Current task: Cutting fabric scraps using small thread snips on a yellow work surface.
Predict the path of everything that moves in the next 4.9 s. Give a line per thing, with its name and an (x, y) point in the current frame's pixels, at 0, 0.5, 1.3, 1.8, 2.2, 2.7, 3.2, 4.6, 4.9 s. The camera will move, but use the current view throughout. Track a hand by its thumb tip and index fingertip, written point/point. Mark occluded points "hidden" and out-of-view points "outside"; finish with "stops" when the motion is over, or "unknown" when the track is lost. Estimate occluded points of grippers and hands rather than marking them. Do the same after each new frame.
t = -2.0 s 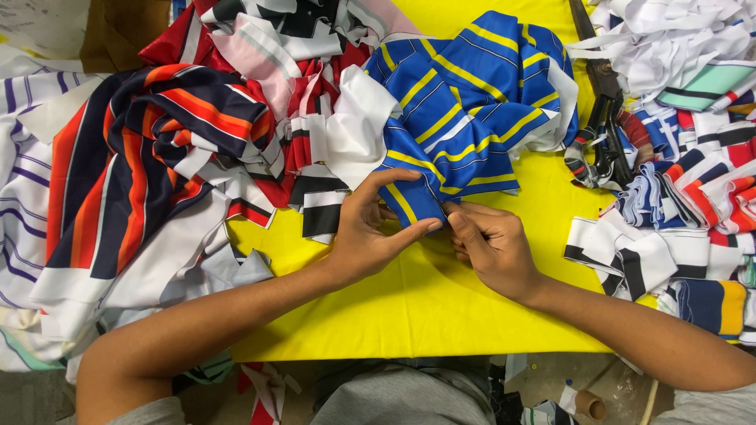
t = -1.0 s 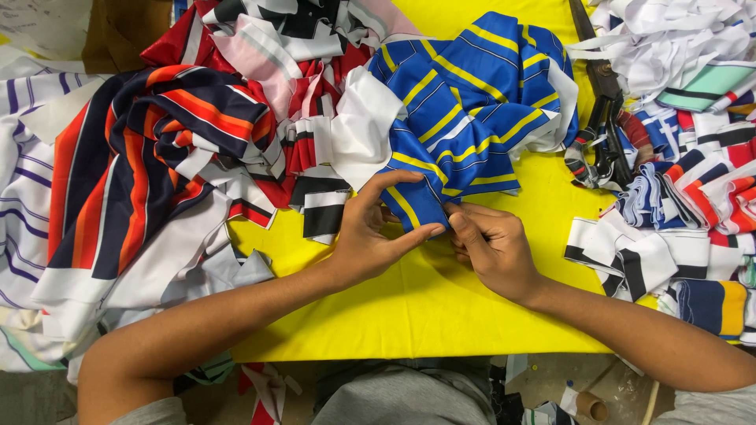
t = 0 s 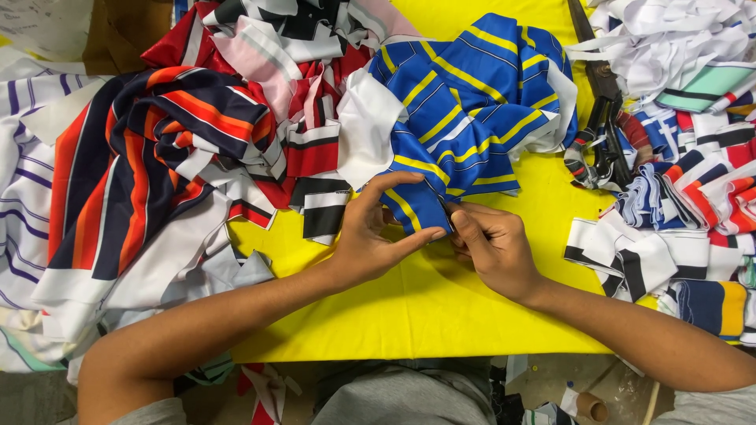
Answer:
left hand: (436, 234)/(415, 174) (440, 235)/(418, 172) (436, 243)/(417, 162) (441, 249)/(427, 169) (438, 248)/(422, 167) (445, 254)/(432, 167) (425, 223)/(414, 156) (428, 218)/(409, 165) (428, 218)/(407, 165)

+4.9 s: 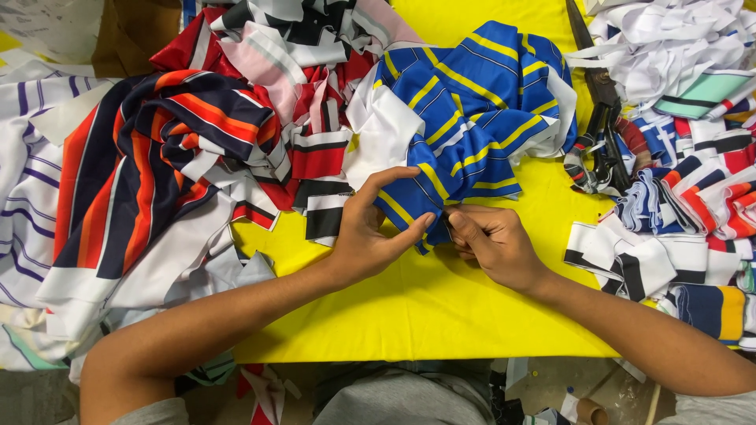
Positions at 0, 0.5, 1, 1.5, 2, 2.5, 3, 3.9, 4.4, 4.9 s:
left hand: (430, 220)/(410, 167) (428, 220)/(406, 165) (430, 226)/(412, 169) (431, 229)/(413, 172) (432, 230)/(412, 171) (435, 235)/(415, 171) (435, 242)/(411, 173) (430, 220)/(398, 161) stops

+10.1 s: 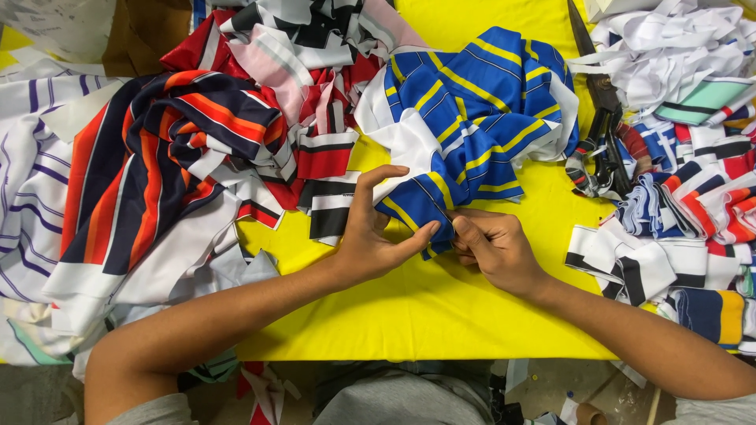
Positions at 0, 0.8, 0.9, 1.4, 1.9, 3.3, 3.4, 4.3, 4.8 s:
left hand: (430, 233)/(395, 169) (434, 238)/(402, 170) (435, 238)/(400, 169) (435, 242)/(403, 170) (438, 245)/(407, 171) (427, 215)/(407, 163) (428, 216)/(406, 162) stops
right hand: (454, 219)/(469, 266) (454, 217)/(469, 264) (454, 218)/(469, 263) (452, 216)/(465, 263) (453, 212)/(468, 259) (456, 215)/(464, 253) (456, 214)/(464, 252) (450, 214)/(456, 254) (448, 216)/(456, 260)

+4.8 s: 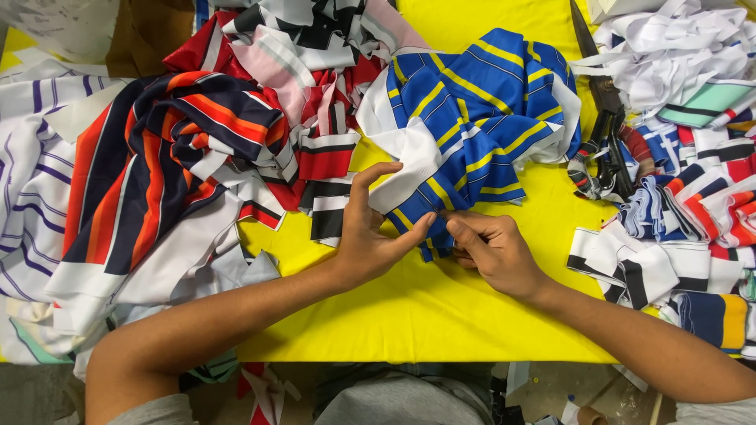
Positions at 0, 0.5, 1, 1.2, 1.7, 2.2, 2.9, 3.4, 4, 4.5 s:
left hand: (427, 222)/(388, 161) (429, 226)/(388, 164) (432, 233)/(395, 169) (430, 234)/(395, 170) (430, 233)/(395, 168) (432, 239)/(399, 171) (433, 244)/(406, 175) (437, 246)/(415, 177) (440, 251)/(417, 179) (442, 255)/(422, 181)
right hand: (449, 218)/(457, 261) (450, 220)/(456, 263) (449, 219)/(445, 255) (450, 222)/(440, 249) (449, 221)/(441, 252) (448, 221)/(452, 262) (451, 225)/(447, 261) (451, 226)/(462, 267) stops

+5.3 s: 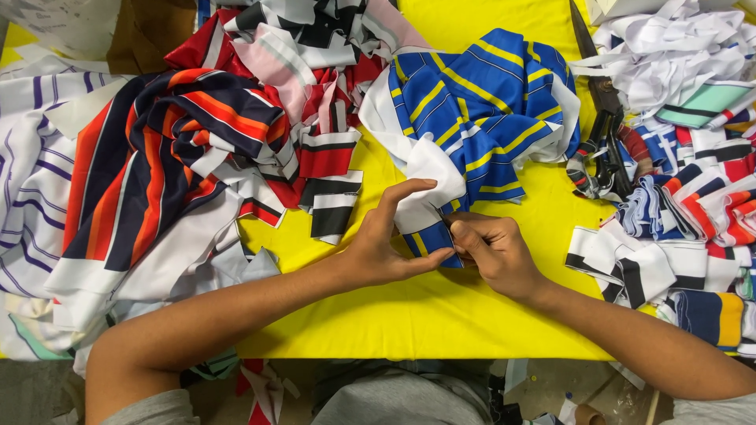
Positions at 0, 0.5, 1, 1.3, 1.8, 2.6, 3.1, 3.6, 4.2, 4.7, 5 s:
left hand: (443, 256)/(426, 181) (429, 217)/(413, 159) (429, 218)/(418, 170) (429, 219)/(416, 169) (432, 227)/(418, 175) (434, 234)/(427, 184) (434, 234)/(428, 184) (439, 239)/(430, 182) (443, 247)/(437, 185) (426, 217)/(417, 168) (433, 220)/(420, 169)

